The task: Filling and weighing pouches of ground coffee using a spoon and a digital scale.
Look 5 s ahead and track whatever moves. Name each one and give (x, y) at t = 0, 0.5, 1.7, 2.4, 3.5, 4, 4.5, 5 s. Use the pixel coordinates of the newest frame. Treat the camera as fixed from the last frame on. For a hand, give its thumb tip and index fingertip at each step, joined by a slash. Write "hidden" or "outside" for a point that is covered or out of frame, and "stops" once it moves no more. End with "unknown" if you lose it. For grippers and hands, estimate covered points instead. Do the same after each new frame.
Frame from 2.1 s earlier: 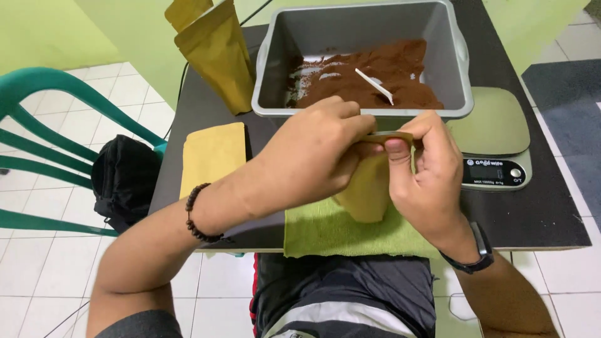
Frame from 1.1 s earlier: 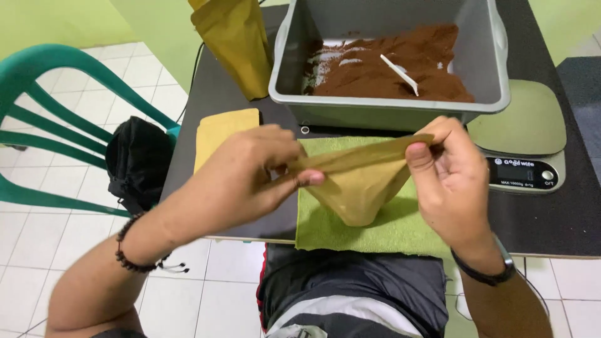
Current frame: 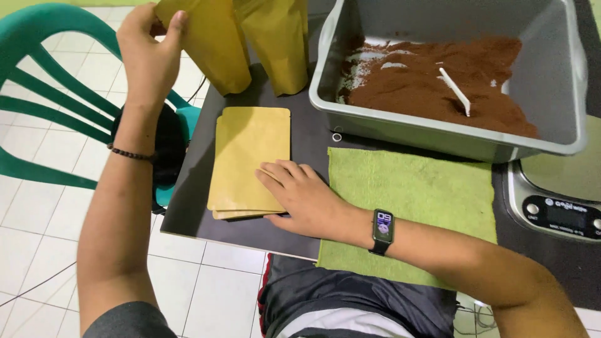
empty kraft paper pouch: (249, 158) (248, 184) (370, 227) (435, 279) (410, 225) (404, 223) (421, 220) (519, 127)
left hand: (179, 13)/(164, 37) (163, 21)/(148, 12) (314, 191)/(320, 191) (354, 244)/(363, 242) (320, 243)/(339, 227) (338, 235)/(321, 251) (366, 235)/(340, 247) (471, 141)/(453, 104)
right hand: (266, 218)/(256, 173) (286, 225)/(258, 199) (482, 291)/(430, 290) outside/(378, 224) (432, 289)/(444, 188) (441, 267)/(455, 186) (427, 269)/(461, 164) (530, 195)/outside

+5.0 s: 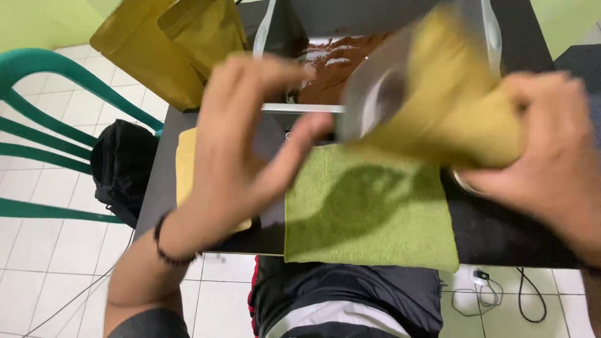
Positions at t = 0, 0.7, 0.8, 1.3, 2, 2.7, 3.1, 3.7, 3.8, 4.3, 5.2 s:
empty kraft paper pouch: (437, 103) outside outside outside outside outside outside outside outside outside outside
white plastic spoon: (391, 81) (395, 85) (390, 66) (417, 59) (419, 66) (425, 46) (430, 82) (426, 31) (425, 40) (428, 88) (425, 14)
left hand: (325, 118)/(312, 89) (378, 66)/(375, 73) (370, 51)/(367, 51) (384, 45)/(405, 43) (394, 48)/(407, 51) (414, 35)/(412, 35) (428, 64)/(404, 59) (401, 28)/(405, 33) (409, 36)/(402, 40) (424, 72)/(405, 69) (402, 23)/(410, 14)
right hand: (455, 165)/(501, 89) (573, 28)/outside (586, 26)/outside (583, 25)/outside (594, 28)/outside outside (593, 31)/outside (588, 33)/outside (588, 32)/outside (577, 35)/outside (575, 34)/outside

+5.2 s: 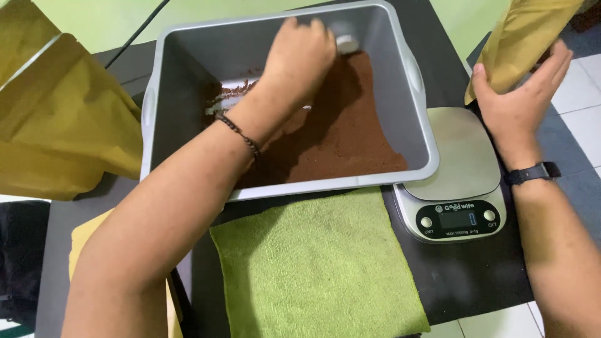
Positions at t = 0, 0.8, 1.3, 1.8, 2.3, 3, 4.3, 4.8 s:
empty kraft paper pouch: (526, 41) (522, 43) (520, 39) (522, 44) (521, 38) (519, 38) (537, 29) (541, 22)
white plastic spoon: (340, 44) (324, 95) (312, 130) (362, 88) (350, 98) (350, 97) (358, 52) (346, 72)
left hand: (317, 59)/(324, 48) (317, 78)/(307, 86) (317, 100)/(299, 105) (347, 77)/(333, 83) (328, 87)/(328, 96) (324, 88)/(327, 100) (351, 54)/(336, 58) (325, 67)/(328, 72)
right hand: (486, 62)/(549, 34) (481, 67)/(543, 39) (479, 69)/(539, 38) (481, 67)/(541, 39) (480, 67)/(537, 38) (478, 68)/(534, 39) (488, 62)/(551, 39) (488, 62)/(550, 36)

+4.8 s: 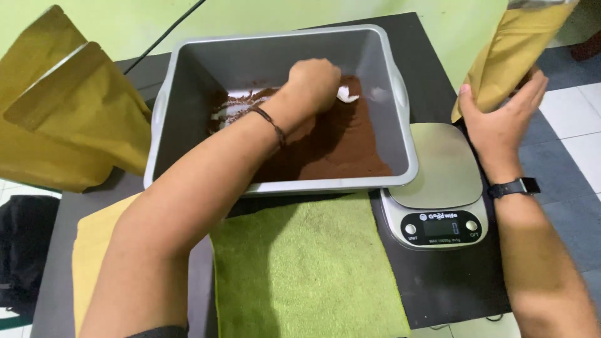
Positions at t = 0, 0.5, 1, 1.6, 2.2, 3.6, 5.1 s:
empty kraft paper pouch: (512, 54) (507, 59) (509, 54) (511, 57) (501, 60) (500, 64) (497, 66)
white plastic spoon: (342, 93) (339, 76) (341, 100) (344, 108) (340, 120) (349, 92) hidden
left hand: (322, 88)/(325, 92) (317, 80)/(321, 82) (324, 91)/(327, 92) (327, 96)/(330, 93) (332, 106)/(326, 105) (335, 94)/(326, 88) (318, 77)/(318, 80)
right hand: (468, 87)/(520, 67) (467, 89)/(518, 70) (468, 89)/(519, 70) (467, 89)/(515, 70) (463, 91)/(513, 71) stops

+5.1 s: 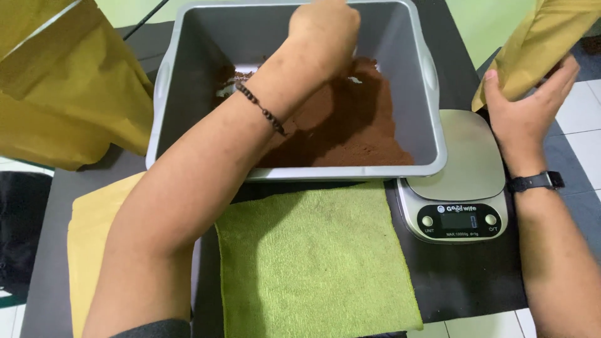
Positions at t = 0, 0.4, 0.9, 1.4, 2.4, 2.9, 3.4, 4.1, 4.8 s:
white plastic spoon: hidden hidden hidden hidden (365, 75) (365, 50) (367, 47) (366, 79) (370, 70)
left hand: (337, 48)/(337, 52) (329, 60)/(336, 63) (311, 51)/(328, 56) (320, 53)/(330, 56) (348, 56)/(339, 61) (358, 43)/(339, 37) (358, 40)/(340, 35) (346, 83)/(345, 78) (351, 69)/(351, 76)

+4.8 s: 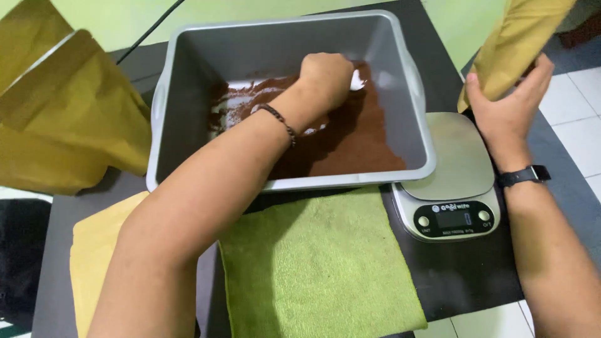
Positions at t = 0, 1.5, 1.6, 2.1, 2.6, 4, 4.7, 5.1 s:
empty kraft paper pouch: (516, 45) (513, 45) (515, 43) (508, 49) (515, 47) (508, 56) (486, 45) (452, 36)
white plastic spoon: (355, 80) (358, 79) (356, 81) (360, 58) (345, 85) (350, 102) (343, 100) (341, 99)
left hand: (337, 80)/(338, 86) (334, 70)/(338, 86) (330, 83)/(331, 91) (349, 74)/(335, 76) (334, 87)/(328, 77) (337, 90)/(326, 87) (319, 94)/(318, 103) (316, 93)/(316, 103)
right hand: (475, 77)/(527, 56) (471, 79)/(521, 59) (472, 79)/(523, 58) (471, 79)/(519, 59) (471, 78)/(524, 57) (469, 78)/(518, 61) (438, 92)/(456, 62) (402, 100)/(401, 70)

